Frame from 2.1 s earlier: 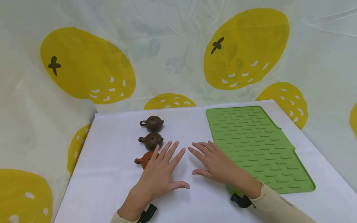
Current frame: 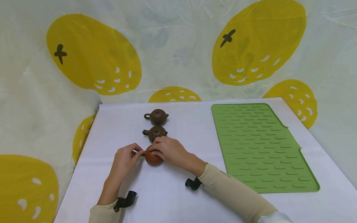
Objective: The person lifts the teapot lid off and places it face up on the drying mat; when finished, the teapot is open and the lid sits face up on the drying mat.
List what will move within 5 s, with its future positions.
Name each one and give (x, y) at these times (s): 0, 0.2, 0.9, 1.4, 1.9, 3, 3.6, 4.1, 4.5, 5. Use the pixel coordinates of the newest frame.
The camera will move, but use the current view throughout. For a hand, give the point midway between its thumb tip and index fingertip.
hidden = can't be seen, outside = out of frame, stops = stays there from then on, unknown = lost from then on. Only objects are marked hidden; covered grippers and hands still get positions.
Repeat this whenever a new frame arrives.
red-brown clay teapot lid: (153, 150) (153, 150) (170, 142) (214, 144) (232, 158) (238, 164) (241, 162) stops
right hand: (154, 153) (154, 153) (172, 143) (217, 146) (236, 159) (244, 163) (249, 160) (251, 160) (251, 158) (255, 150)

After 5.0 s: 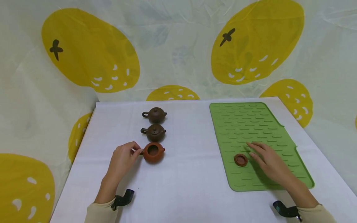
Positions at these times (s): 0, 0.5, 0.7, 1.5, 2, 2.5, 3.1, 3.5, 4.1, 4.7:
small dark brown teapot lid: (156, 129) (156, 129) (156, 129) (156, 129) (156, 129) (156, 129) (155, 129) (155, 129) (154, 129) (165, 126)
left hand: (144, 152) (144, 151) (144, 151) (144, 141) (145, 128) (148, 129) stops
right hand: (253, 149) (247, 143) (238, 140) (193, 129) (168, 129) (157, 131) (156, 130) (156, 130) (156, 129) (168, 126)

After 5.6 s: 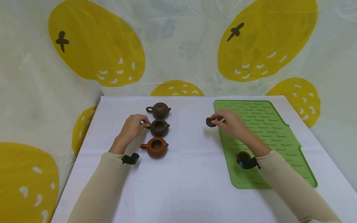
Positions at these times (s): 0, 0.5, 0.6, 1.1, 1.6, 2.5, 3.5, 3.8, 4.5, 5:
small dark brown teapot lid: (211, 122) (229, 131) (230, 133) (231, 141) (232, 145) (237, 145) stops
right hand: (215, 122) (234, 130) (235, 133) (237, 141) (240, 144) (246, 145) (247, 145) (247, 145) (250, 141) (248, 131)

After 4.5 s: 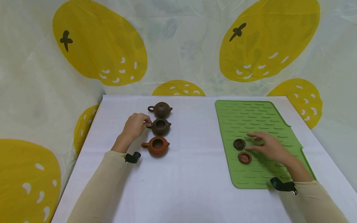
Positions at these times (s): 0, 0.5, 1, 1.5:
left hand: (153, 124) (154, 125) (153, 120) (153, 109)
right hand: (251, 142) (249, 132) (214, 117) (180, 109)

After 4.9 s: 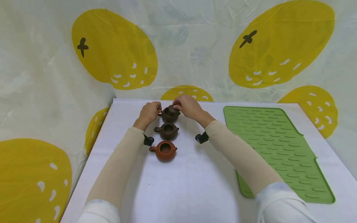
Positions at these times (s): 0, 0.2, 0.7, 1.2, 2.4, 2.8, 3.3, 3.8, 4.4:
wider brown teapot lid: (175, 108) (178, 109) (186, 111) (196, 115) (226, 128) (236, 133) (239, 141) stops
right hand: (176, 106) (181, 107) (189, 108) (199, 112) (231, 125) (241, 131) (246, 137) stops

